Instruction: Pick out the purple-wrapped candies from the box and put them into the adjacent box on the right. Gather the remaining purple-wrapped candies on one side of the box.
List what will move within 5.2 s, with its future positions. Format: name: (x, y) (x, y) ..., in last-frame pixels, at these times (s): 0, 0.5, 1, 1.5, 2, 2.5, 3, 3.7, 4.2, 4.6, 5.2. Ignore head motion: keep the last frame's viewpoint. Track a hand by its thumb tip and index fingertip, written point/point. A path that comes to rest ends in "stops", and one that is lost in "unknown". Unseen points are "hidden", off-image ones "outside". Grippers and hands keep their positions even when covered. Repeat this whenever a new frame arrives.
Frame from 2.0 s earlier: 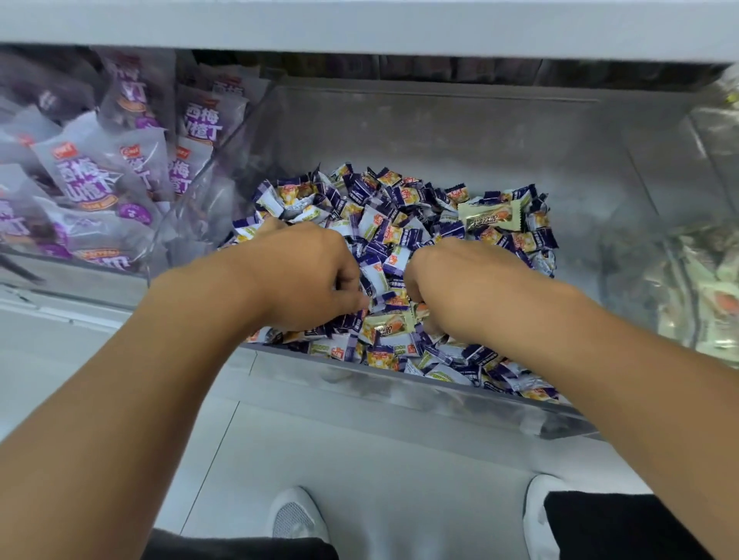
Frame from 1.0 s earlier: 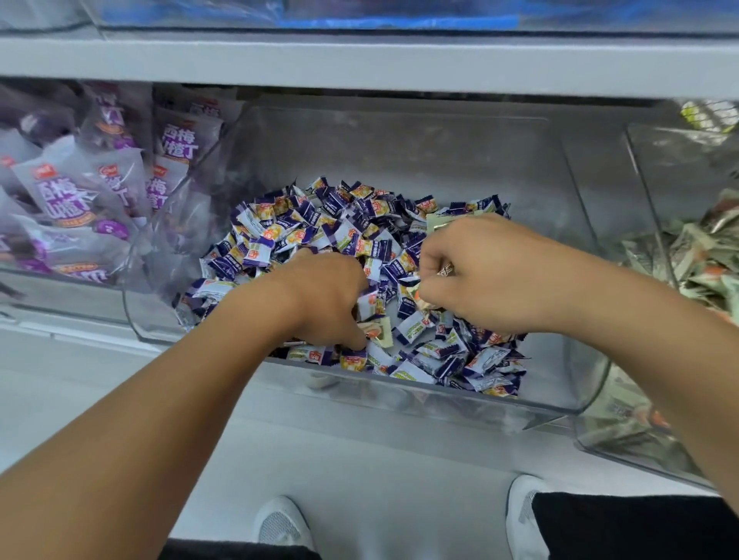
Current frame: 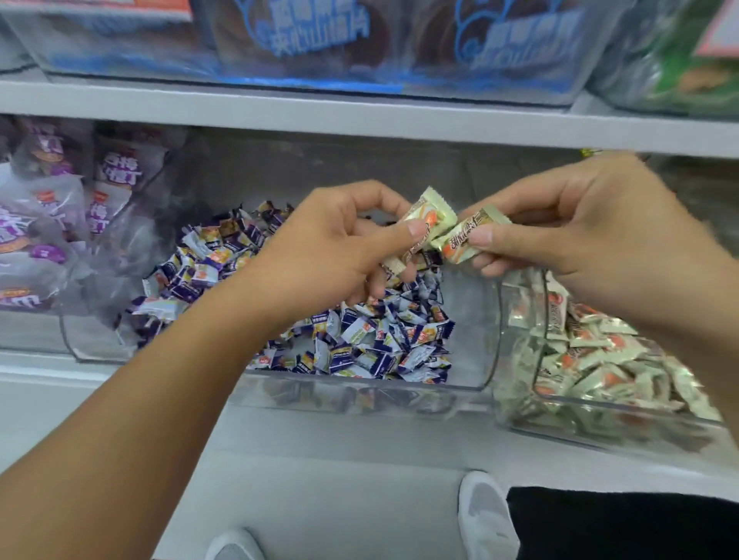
pale green wrapped candy: (471, 233) (690, 266) hidden hidden hidden hidden hidden hidden hidden hidden hidden
pale green wrapped candy: (420, 226) (673, 249) hidden hidden hidden hidden hidden hidden hidden hidden hidden
pale green wrapped candy: (393, 240) (393, 240) (393, 240) (393, 240) (393, 240) (420, 248) (469, 263) hidden hidden hidden hidden
left hand: (422, 227)/(417, 232) (652, 262)/(651, 237) (571, 272)/(568, 257) (357, 209)/(340, 213) (186, 292)/(218, 272) (298, 271)/(297, 264) (400, 280)/(403, 268) (582, 290)/(556, 236) (258, 270)/(218, 234) (273, 299)/(294, 291) (237, 311)/(244, 298)
right hand: (469, 241)/(459, 230) (707, 259)/(712, 255) (593, 335)/(557, 300) (541, 280)/(518, 263) (253, 317)/(207, 283) (390, 268)/(388, 263) (449, 281)/(450, 299) (738, 242)/(737, 226) (337, 309)/(283, 265) (248, 228)/(224, 214) (354, 303)/(350, 292)

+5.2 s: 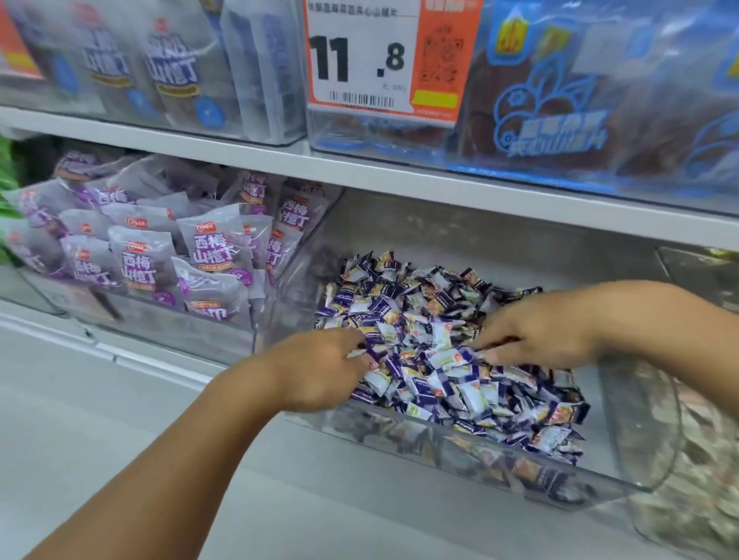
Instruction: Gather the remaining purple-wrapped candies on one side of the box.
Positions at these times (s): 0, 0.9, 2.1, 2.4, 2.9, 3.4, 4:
clear plastic bin of purple candies: (456, 346) (456, 346) (456, 346) (487, 383) (528, 469) (532, 496) (472, 432)
pile of purple-wrapped candies: (445, 352) (466, 387) (496, 443) (496, 443) (496, 443) (496, 443) (476, 475)
left hand: (372, 352)/(368, 339) (314, 302)/(319, 236) (380, 349)/(373, 302) (367, 441)/(356, 418) outside (358, 320)/(369, 306) (291, 356)/(324, 253)
right hand: (479, 363)/(464, 350) (405, 336)/(391, 332) (403, 388)/(426, 384) (539, 506)/(582, 509) unknown

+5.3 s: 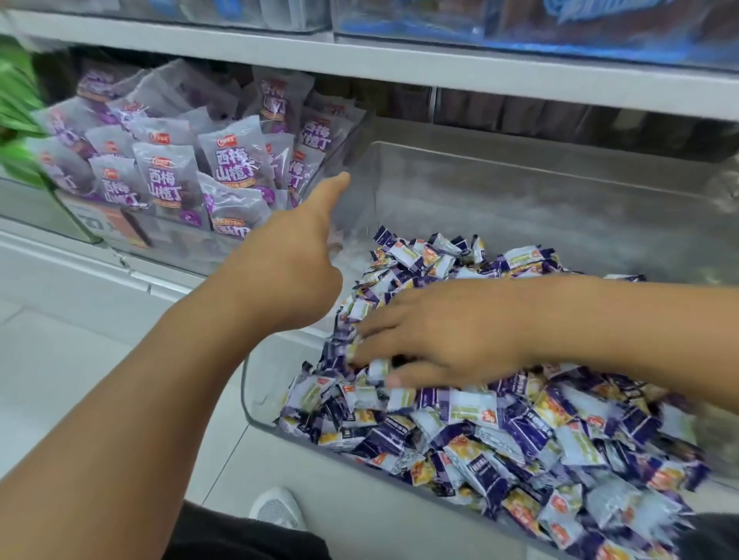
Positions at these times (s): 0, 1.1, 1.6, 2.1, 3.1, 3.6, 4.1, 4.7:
clear plastic bin of purple candies: (508, 352) (489, 353) (478, 350) (483, 349) (484, 349) (486, 361) (493, 354) (496, 338)
pile of purple-wrapped candies: (497, 398) (497, 383) (488, 384) (492, 384) (503, 377) (520, 389) (522, 389) (515, 367)
left hand: (319, 262)/(350, 163) (319, 262)/(347, 168) (320, 264)/(349, 170) (316, 266)/(346, 168) (315, 267)/(347, 170) (315, 263)/(348, 168) (316, 263)/(348, 169) (411, 231)/(425, 201)
right hand: (383, 376)/(347, 352) (404, 309)/(384, 290) (384, 336)/(373, 334) (361, 432)/(305, 438) (397, 453)/(381, 448) (404, 349)/(373, 345) (399, 363)/(376, 349) (494, 292)/(469, 269)

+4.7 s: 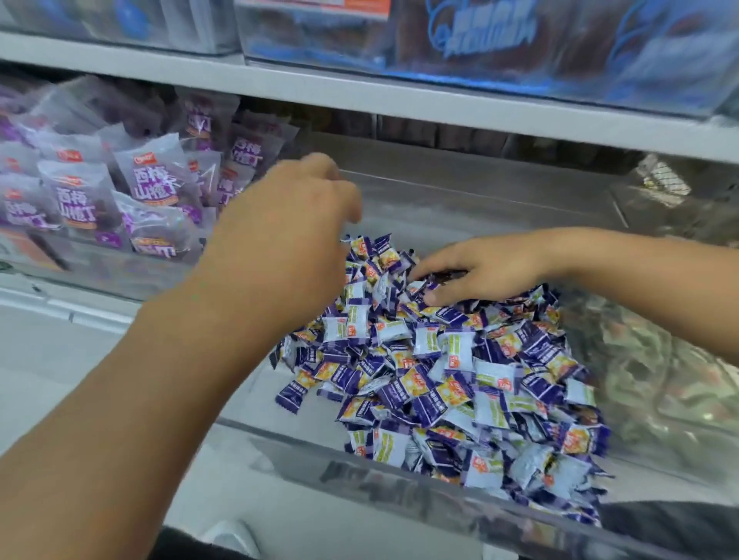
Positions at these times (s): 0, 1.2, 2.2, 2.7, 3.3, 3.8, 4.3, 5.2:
pale green wrapped candy: hidden hidden (383, 275) (383, 275) (383, 275) (387, 276) (427, 250) hidden
pile of purple-wrapped candies: (450, 369) (451, 365) (432, 376) (436, 381) (441, 386) (453, 353) stops
left hand: (336, 245)/(350, 215) (343, 283)/(385, 265) (353, 375)/(365, 316) (311, 309)/(364, 319) (281, 324)/(309, 342) (320, 318)/(365, 302) (415, 306)/(389, 287) (638, 309)/(639, 310)
right hand: (425, 299)/(404, 278) (500, 356)/(450, 350) (446, 407)/(411, 411) unknown

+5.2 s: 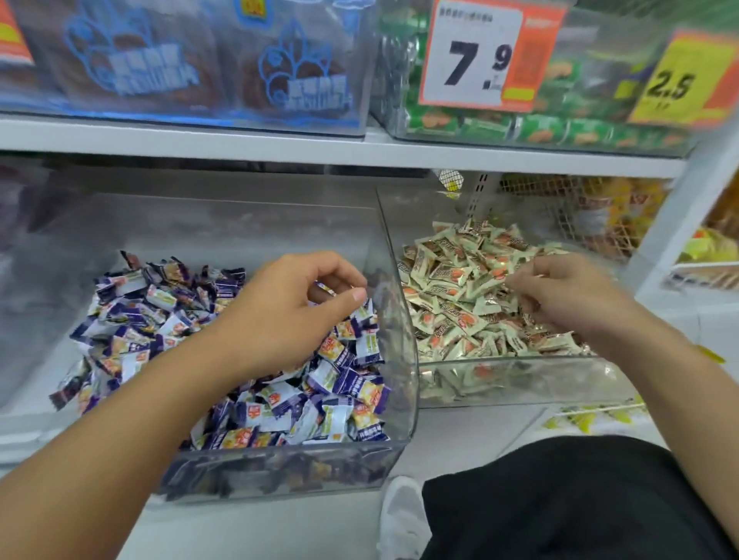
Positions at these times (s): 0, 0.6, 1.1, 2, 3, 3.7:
pile of purple-wrapped candies: (237, 364) (237, 364) (266, 358) (265, 355) (267, 359) (257, 364)
left hand: (365, 289)/(370, 289) (139, 367)/(166, 363) (152, 329)/(176, 314) (158, 347)/(193, 360) (114, 288)/(164, 354) (103, 296)/(127, 368)
right hand: (509, 275)/(518, 296) (217, 274)/(185, 300) (271, 303)/(257, 330) (238, 322)/(220, 355) (211, 322)/(179, 335) (180, 350)/(148, 367)

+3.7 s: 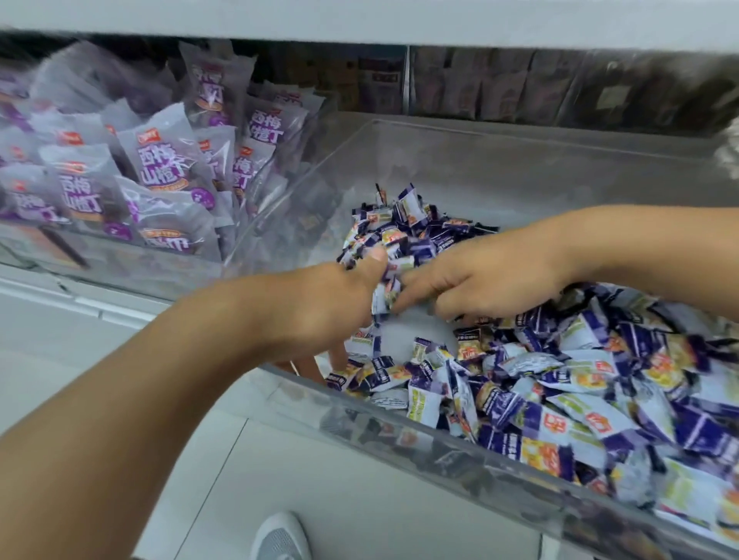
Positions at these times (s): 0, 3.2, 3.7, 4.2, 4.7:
pile of purple-wrapped candies: (525, 358) (517, 358) (525, 350) (535, 344) (531, 355)
left hand: (384, 236)/(376, 317) (414, 245)/(386, 349) (425, 283)/(402, 367) (505, 287)/(488, 356) (511, 250)/(485, 317)
right hand: (430, 312)/(385, 319) (447, 340)/(410, 353) (484, 342)/(461, 381) (533, 317)/(516, 342) (572, 356)/(557, 377)

